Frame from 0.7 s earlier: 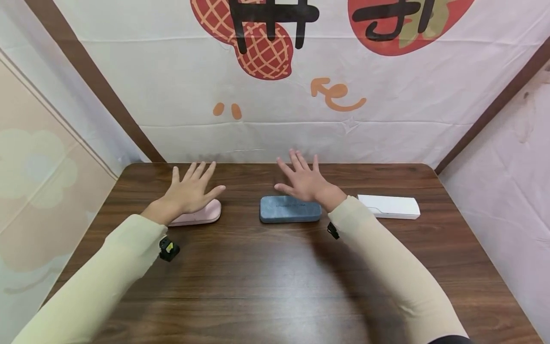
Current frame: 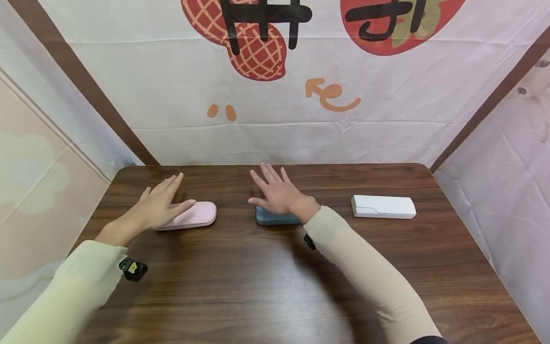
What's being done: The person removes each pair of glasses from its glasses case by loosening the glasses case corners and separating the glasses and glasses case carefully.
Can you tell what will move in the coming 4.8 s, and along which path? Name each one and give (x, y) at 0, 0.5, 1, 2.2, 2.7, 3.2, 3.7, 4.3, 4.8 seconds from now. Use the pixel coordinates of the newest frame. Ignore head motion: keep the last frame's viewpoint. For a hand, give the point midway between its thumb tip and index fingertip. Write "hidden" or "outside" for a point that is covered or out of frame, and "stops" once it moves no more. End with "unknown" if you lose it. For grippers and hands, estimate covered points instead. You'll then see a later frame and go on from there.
pink glasses case: (187, 216) (187, 216) (187, 216) (191, 215) (191, 215) (192, 215) (194, 219) (199, 224) (205, 229)
left hand: (178, 187) (170, 203) (165, 215) (166, 216) (168, 219) (168, 219) (171, 223) (176, 229) (182, 234)
right hand: (238, 186) (223, 194) (209, 205) (195, 220) (194, 216) (198, 219) (202, 224) (208, 230) (214, 237)

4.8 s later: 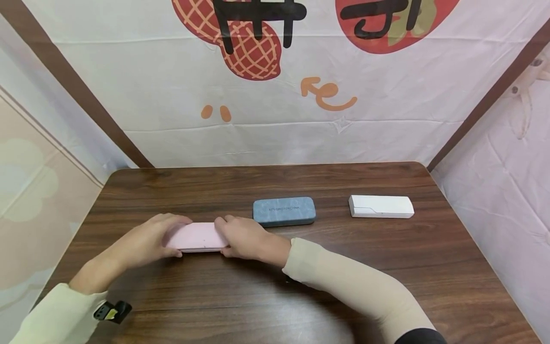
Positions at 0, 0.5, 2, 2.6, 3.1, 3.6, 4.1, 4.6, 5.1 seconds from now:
pink glasses case: (198, 237) (210, 242) (260, 249) (277, 252) (287, 254) stops
left hand: (177, 238) (188, 243) (235, 250) (253, 253) (265, 256) (268, 256) (265, 256) stops
right hand: (210, 240) (222, 244) (265, 250) (281, 250) (293, 252) (295, 252) (293, 254) stops

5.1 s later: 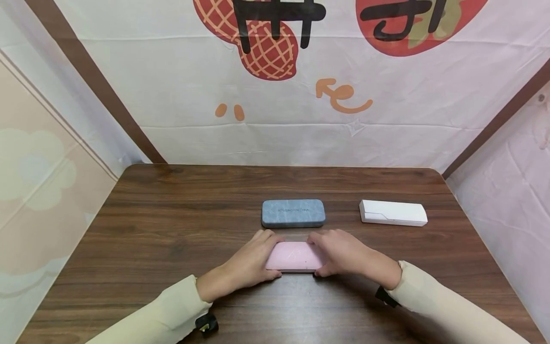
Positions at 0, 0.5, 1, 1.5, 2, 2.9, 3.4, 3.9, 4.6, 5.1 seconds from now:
right hand: (302, 260) (301, 259) (301, 259) (303, 258) (304, 257) (306, 251) (304, 249) (304, 245) (303, 242) (302, 241)

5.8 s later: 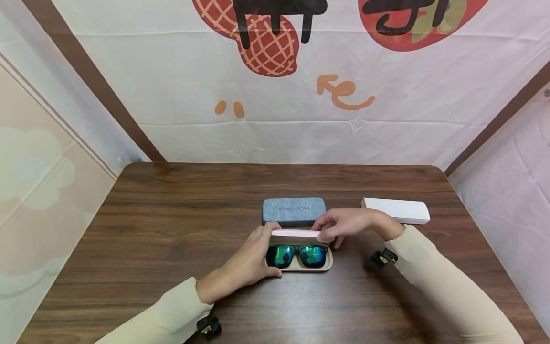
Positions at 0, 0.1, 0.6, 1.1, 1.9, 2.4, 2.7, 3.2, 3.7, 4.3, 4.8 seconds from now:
right hand: (303, 238) (303, 238) (301, 230) (299, 221) (289, 232) (282, 249) (282, 254) stops

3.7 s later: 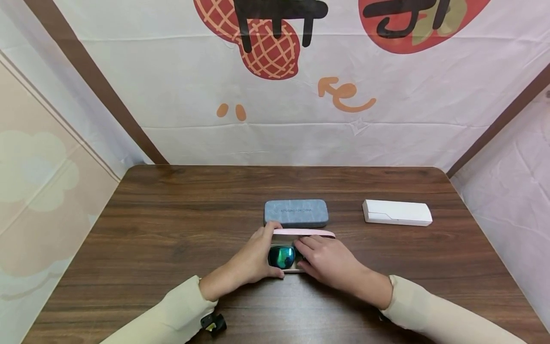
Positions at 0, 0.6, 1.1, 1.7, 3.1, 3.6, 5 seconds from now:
sunglasses with green mirrored lenses: (295, 256) (295, 256) (295, 257) (295, 256) (310, 261) (311, 260) (301, 297)
right hand: (285, 253) (286, 255) (287, 256) (285, 258) (305, 259) (305, 259) (296, 293)

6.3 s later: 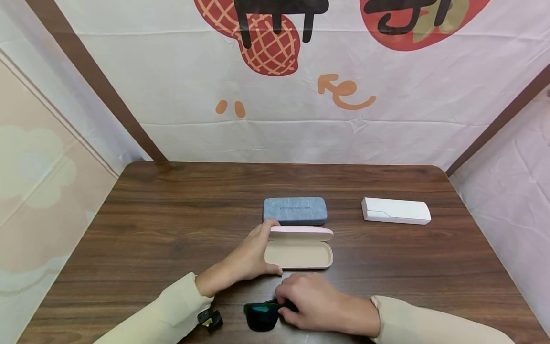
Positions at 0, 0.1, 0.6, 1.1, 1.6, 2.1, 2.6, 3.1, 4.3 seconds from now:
right hand: (271, 309) (269, 310) (265, 310) (265, 310) (263, 311) (262, 310) (262, 310) (265, 311) (268, 285)

